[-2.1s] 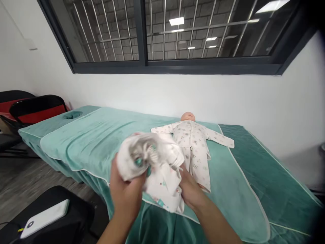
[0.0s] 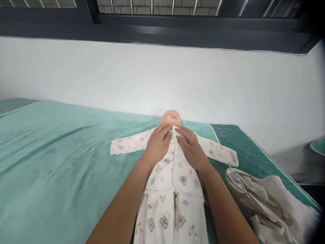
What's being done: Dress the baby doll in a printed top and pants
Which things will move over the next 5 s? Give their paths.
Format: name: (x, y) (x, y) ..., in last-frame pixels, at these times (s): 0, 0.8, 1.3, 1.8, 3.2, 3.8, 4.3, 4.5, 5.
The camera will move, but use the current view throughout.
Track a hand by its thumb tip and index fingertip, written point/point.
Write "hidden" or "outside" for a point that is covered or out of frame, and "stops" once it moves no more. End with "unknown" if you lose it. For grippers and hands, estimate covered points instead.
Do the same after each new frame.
left hand: (170, 132)/(175, 127) (170, 133)/(179, 129) (173, 140)/(178, 137) (173, 141)/(179, 136) (178, 159)/(180, 155) (179, 156)/(181, 155) (182, 157)/(179, 157) (181, 156)/(178, 156) (180, 155)/(177, 158)
right hand: (179, 136)/(175, 130) (179, 137)/(178, 130) (185, 138)/(180, 140) (185, 139)/(179, 139) (180, 163)/(182, 155) (181, 158)/(183, 154) (183, 159)/(182, 154) (184, 157)/(181, 154) (181, 158)/(182, 154)

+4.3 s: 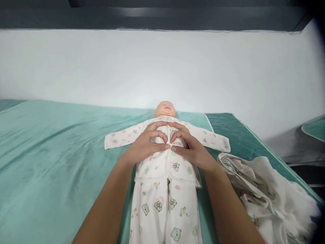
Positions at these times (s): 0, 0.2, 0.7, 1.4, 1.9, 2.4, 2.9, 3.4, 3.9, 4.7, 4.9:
baby doll: (166, 147) (166, 147) (166, 147) (166, 147) (166, 147) (166, 147) (166, 147) (166, 147) (166, 147) (174, 146) (174, 146)
printed long-sleeve baby top: (168, 152) (168, 152) (167, 152) (168, 152) (169, 151) (169, 146) (165, 142) (141, 147) (135, 155) (140, 153) (140, 153)
left hand: (172, 146)/(169, 146) (170, 145)/(168, 145) (169, 144)/(167, 148) (171, 144)/(171, 142) (165, 134)/(163, 139) (157, 127)/(156, 131) (144, 125)/(146, 120) (128, 128)/(136, 125) (130, 132)/(136, 127) (123, 135)/(131, 127) (121, 135)/(126, 124)
right hand: (172, 147)/(172, 143) (173, 145)/(171, 143) (170, 147)/(171, 143) (173, 142)/(175, 134) (182, 131)/(184, 133) (185, 132)/(184, 125) (187, 130)/(185, 123) (192, 126)/(191, 125) (137, 134)/(137, 129) (148, 122)/(146, 123) (145, 122)/(143, 122)

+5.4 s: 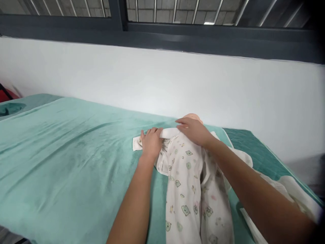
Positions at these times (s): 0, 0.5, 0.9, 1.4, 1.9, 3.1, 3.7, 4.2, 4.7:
baby doll: (192, 156) (190, 153) (190, 153) (182, 145) (180, 143) (182, 149) (194, 145) stops
printed long-sleeve baby top: (164, 159) (216, 167) (218, 159) (218, 160) (221, 162) (230, 159) (246, 157) stops
printed baby pants: (197, 198) (197, 198) (197, 198) (197, 198) (197, 198) (197, 198) (197, 198) (192, 186) (193, 193)
left hand: (161, 137)/(164, 128) (157, 137)/(162, 125) (214, 140)/(216, 139) (214, 144)/(213, 141) (217, 144)/(215, 140) (213, 136)/(215, 130) (183, 137)/(179, 125) (181, 141)/(186, 134) (186, 146)/(183, 152)
right hand: (180, 127)/(177, 123) (216, 143)/(214, 136) (220, 141)/(218, 137) (226, 141)/(220, 140) (226, 141)/(222, 142) (240, 144)/(239, 139) (213, 139)/(211, 128) (210, 145)/(203, 135) (211, 149)/(209, 153)

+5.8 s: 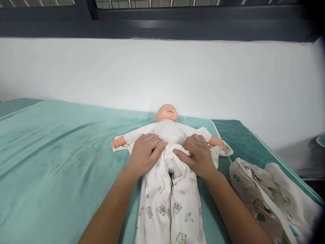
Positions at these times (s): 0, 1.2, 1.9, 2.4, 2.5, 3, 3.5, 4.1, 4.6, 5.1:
printed baby pants: (171, 195) (167, 193) (166, 195) (167, 202) (168, 202) (167, 200) (168, 202) (168, 200) (168, 192) (168, 194)
left hand: (165, 143)/(157, 152) (146, 155)/(157, 145) (146, 154)/(155, 144) (148, 152)/(151, 155) (147, 154)/(151, 155) (144, 158)/(147, 156) (142, 160)/(146, 157) (143, 156)/(147, 153) (146, 147)/(148, 146) (148, 149)/(152, 148)
right hand: (176, 150)/(188, 156) (179, 157)/(182, 144) (174, 153)/(184, 150) (193, 154)/(192, 159) (193, 154)/(193, 160) (186, 153)/(192, 156) (188, 169)/(191, 161) (187, 162)/(199, 164) (187, 157)/(196, 164) (183, 157)/(188, 160)

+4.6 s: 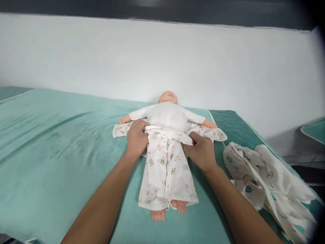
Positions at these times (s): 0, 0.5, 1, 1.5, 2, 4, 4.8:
printed baby pants: (168, 167) (166, 168) (166, 169) (165, 169) (164, 171) outside (166, 175)
left hand: (145, 133)/(148, 132) (147, 134)/(151, 133) (144, 157)/(150, 155) (144, 158)/(150, 154) (142, 175)/(150, 172) unknown
right hand: (184, 141)/(192, 147) (180, 142)/(185, 144) (185, 147)/(184, 144) (182, 172)/(185, 170) (182, 175)/(185, 172) unknown

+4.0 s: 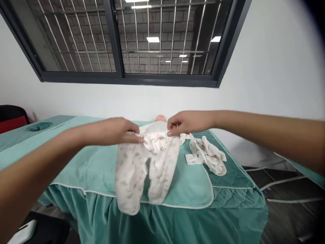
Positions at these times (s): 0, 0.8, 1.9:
printed baby pants: (147, 163) (156, 136) (140, 163)
left hand: (140, 140)/(134, 133) (145, 103)/(144, 100) unknown
right hand: (168, 136)/(174, 135) (156, 108)/(164, 111) (164, 117)/(169, 117)

